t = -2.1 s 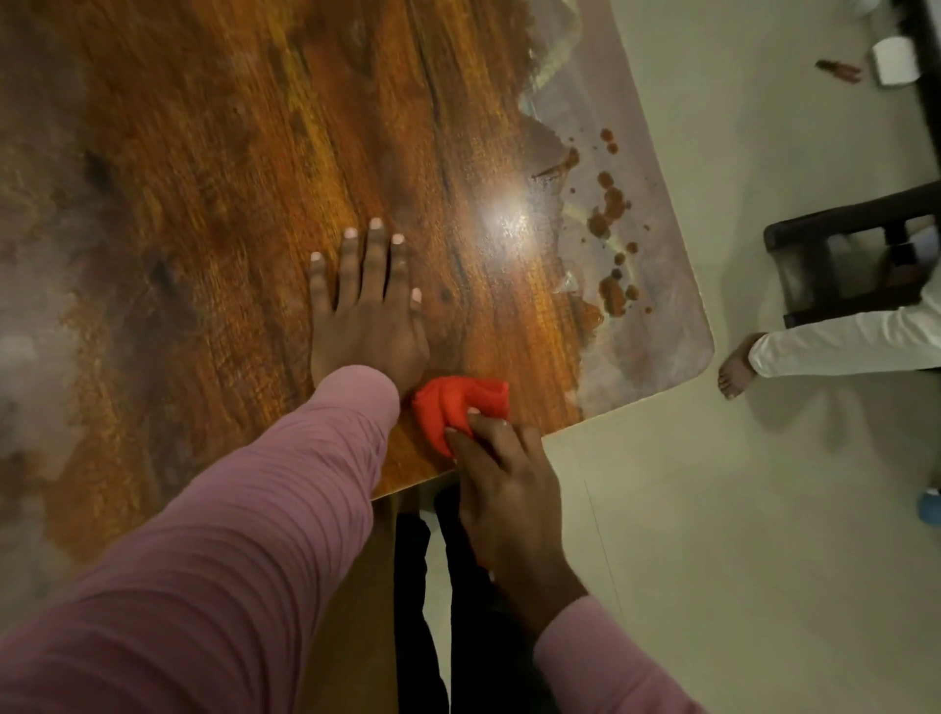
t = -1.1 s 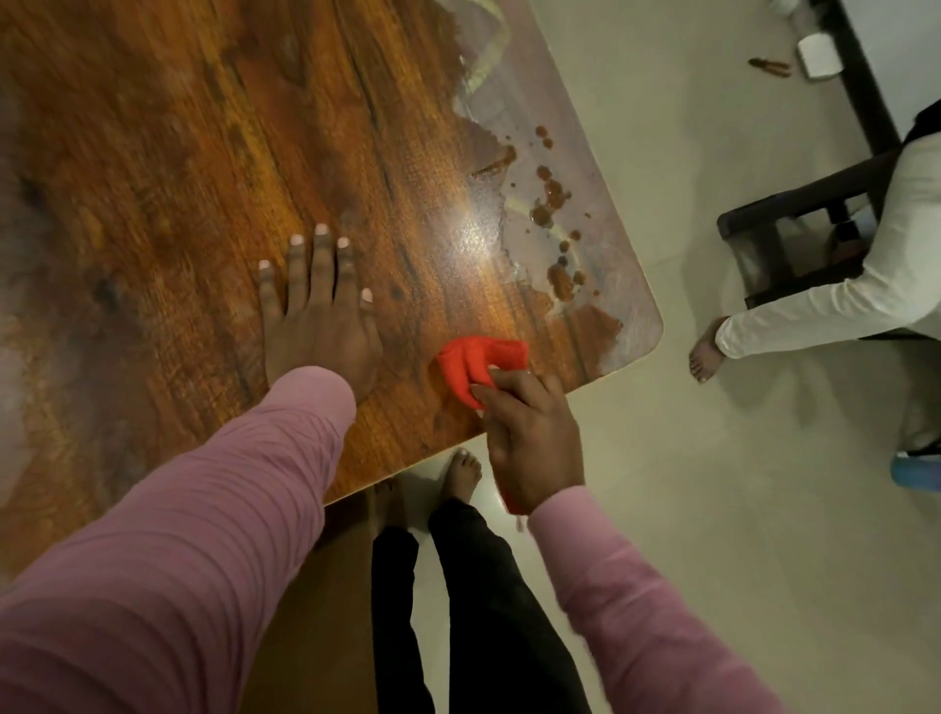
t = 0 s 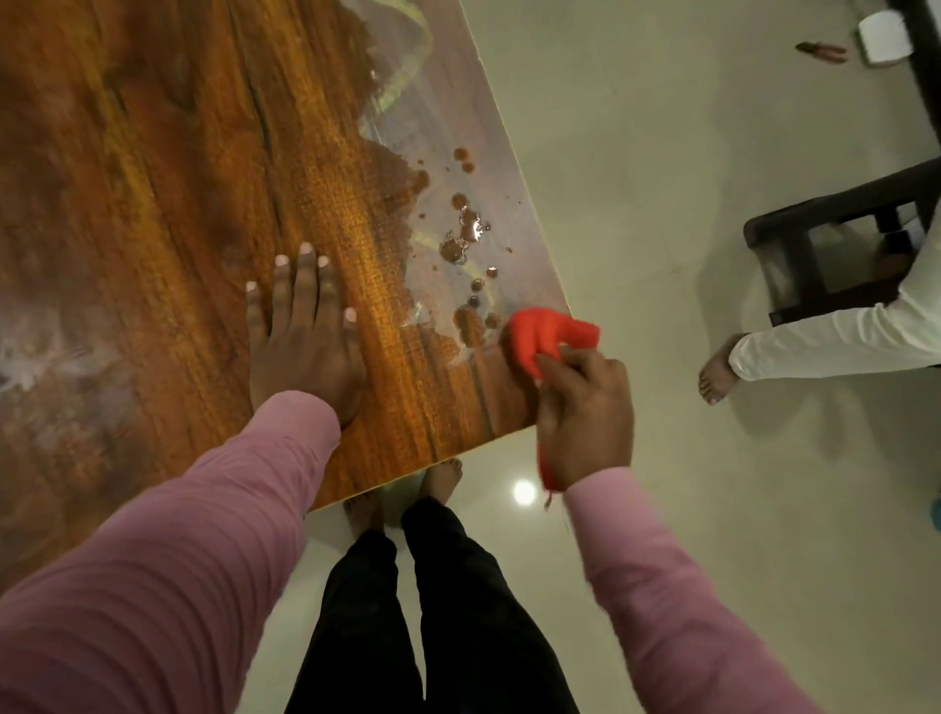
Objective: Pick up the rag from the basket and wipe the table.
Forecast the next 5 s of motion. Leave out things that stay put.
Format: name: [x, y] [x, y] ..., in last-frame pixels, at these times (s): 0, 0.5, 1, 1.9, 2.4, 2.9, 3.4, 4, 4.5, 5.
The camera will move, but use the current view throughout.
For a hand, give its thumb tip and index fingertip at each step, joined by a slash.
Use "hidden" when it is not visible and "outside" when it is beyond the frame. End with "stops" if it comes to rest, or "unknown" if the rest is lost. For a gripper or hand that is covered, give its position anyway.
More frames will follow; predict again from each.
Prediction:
red rag: [547, 340] [514, 305] [446, 285] [448, 191] [469, 164] [409, 174] [478, 103] [468, 50] [451, 4] outside
left hand: [342, 308]/[315, 257] [342, 308]/[315, 257] [346, 309]/[315, 258] [345, 312]/[318, 269] [346, 317]/[318, 273] [338, 255]/[311, 227] [323, 133]/[291, 90] [324, 133]/[290, 91] [324, 136]/[290, 93] [326, 143]/[293, 107]
right hand: [551, 390]/[541, 361] [516, 349]/[511, 322] [460, 326]/[450, 304] [440, 238]/[440, 214] [462, 211]/[459, 189] [408, 220]/[410, 197] [481, 139]/[475, 118] [467, 89]/[465, 78] [449, 38]/[447, 39] outside

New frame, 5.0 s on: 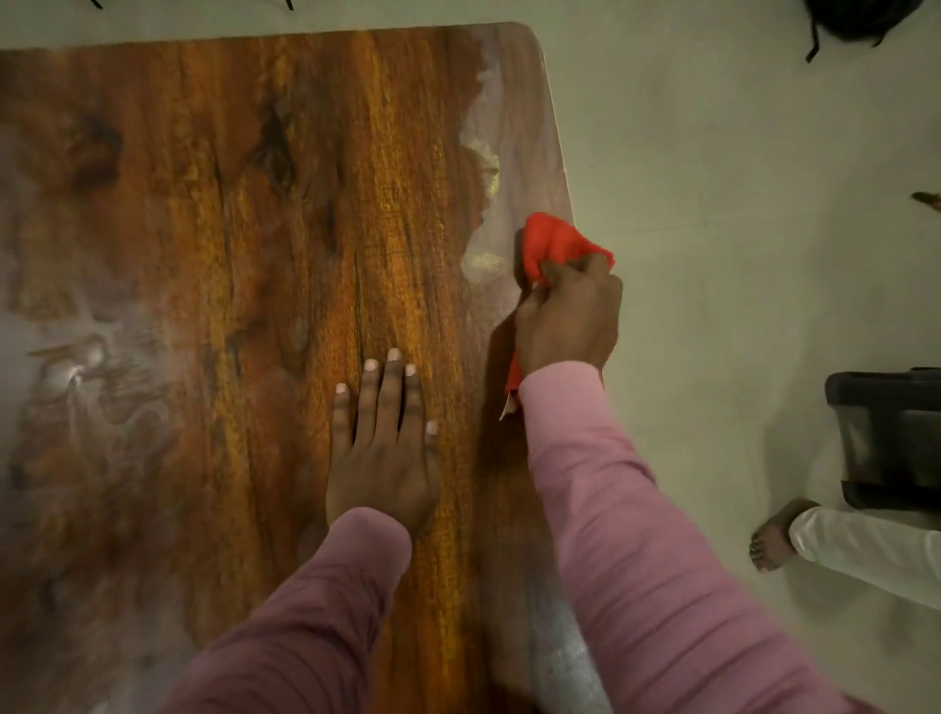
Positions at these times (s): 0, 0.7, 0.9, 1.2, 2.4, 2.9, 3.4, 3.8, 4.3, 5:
red rag: [554, 247] [552, 220] [551, 214] [488, 183] [545, 90] [518, 25] [517, 8] [405, 43] [535, 153] [563, 245]
left hand: [425, 421]/[398, 369] [437, 335]/[416, 288] [409, 233]/[387, 188] stops
right hand: [548, 281]/[545, 271] [551, 250]/[553, 234] [550, 242]/[550, 225] [486, 216]/[483, 204] [555, 120]/[551, 115] [534, 59]/[528, 43] [518, 38]/[520, 24] [429, 61]/[415, 40] [541, 172]/[534, 146] [563, 267]/[564, 242]

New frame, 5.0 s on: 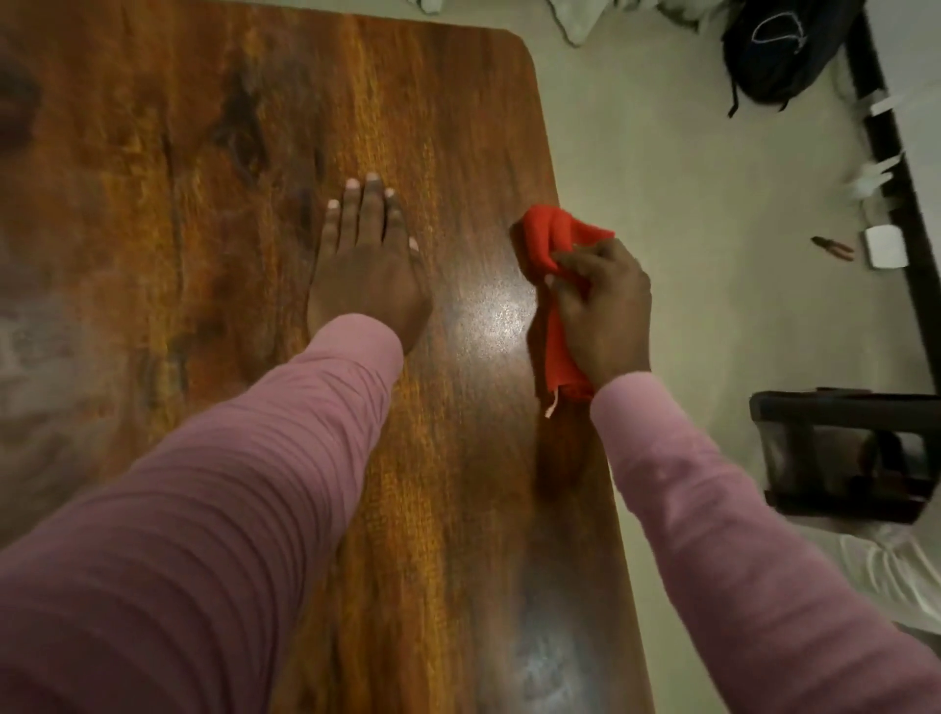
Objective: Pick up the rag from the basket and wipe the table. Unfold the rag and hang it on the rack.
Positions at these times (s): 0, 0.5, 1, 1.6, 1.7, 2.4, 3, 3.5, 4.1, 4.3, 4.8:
red rag: [556, 258] [542, 175] [582, 385] [616, 524] [613, 491] [549, 639] outside [802, 674] [888, 432] [883, 322] [800, 46]
left hand: [407, 234]/[381, 183] [493, 308]/[474, 245] [530, 388]/[513, 325] stops
right hand: [557, 281]/[556, 255] [542, 193]/[542, 168] [585, 424]/[581, 393] [619, 574]/[615, 548] [613, 532]/[608, 508] unknown

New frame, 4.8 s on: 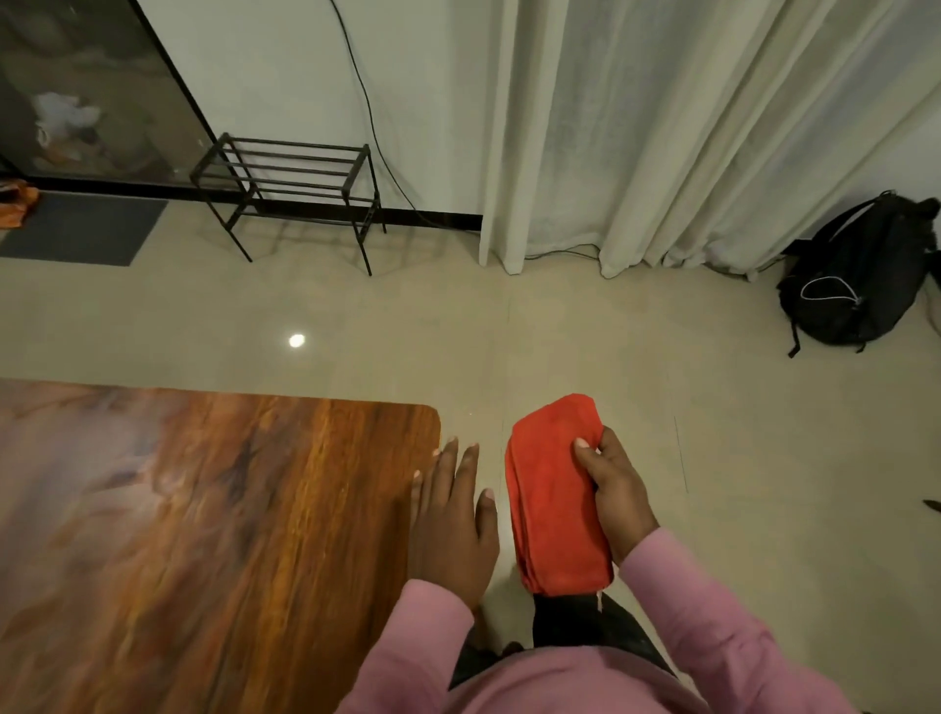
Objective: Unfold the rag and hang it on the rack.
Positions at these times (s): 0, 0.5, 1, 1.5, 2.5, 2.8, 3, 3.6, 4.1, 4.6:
red rag: [556, 495] [559, 300] [505, 200] [368, 144] [224, 93] [200, 99] [204, 125] [266, 214] [262, 219] [258, 220]
left hand: [484, 485]/[471, 436] [500, 309]/[482, 275] [458, 208]/[443, 183] [328, 163]/[314, 143] [186, 103]/[187, 90] [169, 92]/[179, 80] [183, 99]/[191, 89] [255, 200]/[265, 197] [261, 214]/[258, 200] [253, 206]/[264, 209]
right hand: [576, 436]/[566, 421] [566, 263]/[557, 254] [508, 166]/[501, 160] [368, 115]/[361, 110] [234, 72]/[233, 71] [214, 77]/[221, 81] [215, 101]/[226, 109] [275, 196]/[274, 192] [266, 208]/[271, 211] [256, 210]/[255, 216]

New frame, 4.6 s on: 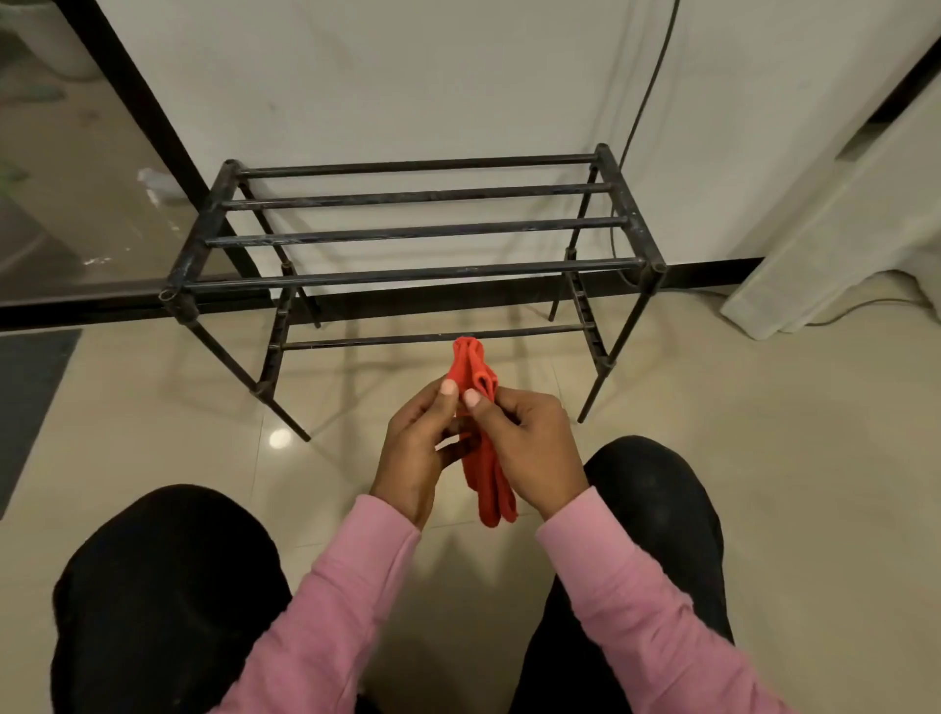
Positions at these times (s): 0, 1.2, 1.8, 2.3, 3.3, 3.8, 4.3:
red rag: [479, 427] [494, 425] [500, 423] [480, 404] [451, 408] [459, 464] [455, 410]
left hand: [458, 382]/[484, 379] [453, 340]/[459, 362] [425, 366]/[440, 374] [330, 340]/[317, 331] [475, 370]/[418, 296] [469, 406]/[454, 289] [420, 338]/[435, 339]
right hand: [468, 390]/[458, 410] [484, 378]/[470, 374] [547, 370]/[530, 385] [634, 346]/[643, 333] [476, 375]/[473, 367] [474, 379]/[467, 359] [511, 354]/[501, 341]

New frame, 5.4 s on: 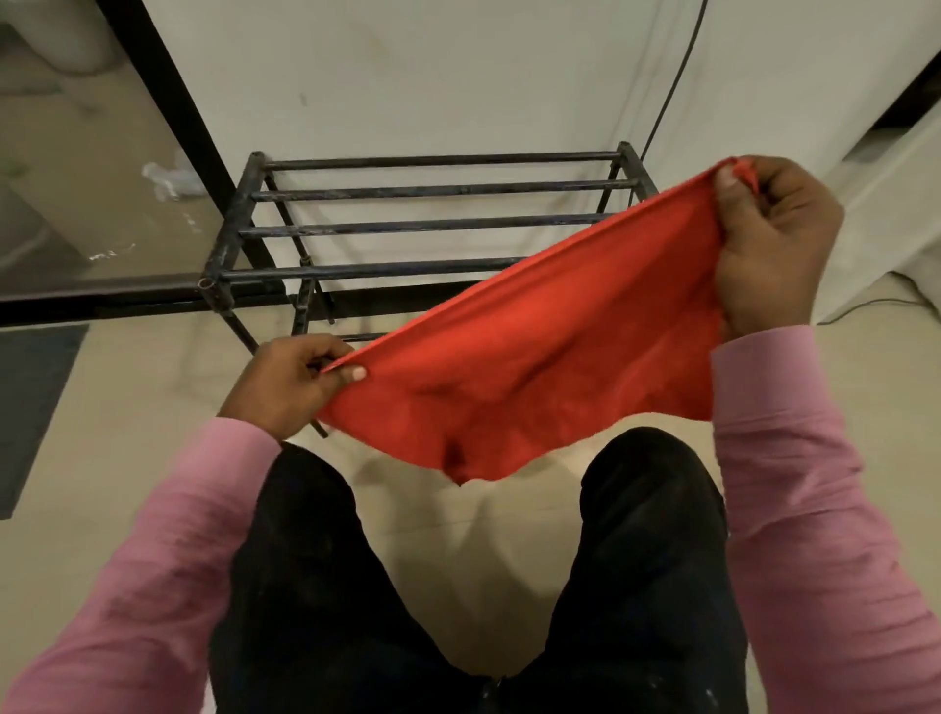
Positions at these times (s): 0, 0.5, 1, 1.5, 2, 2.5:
red rag: [551, 346] [499, 88] [510, 55] [459, 133] [447, 295] [454, 331]
left hand: [361, 373]/[363, 366] outside outside outside [207, 227]/[244, 264] [294, 362]/[276, 327]
right hand: [725, 170]/[721, 171] outside outside outside/[734, 5] [680, 219]/[654, 238] [616, 334]/[638, 294]

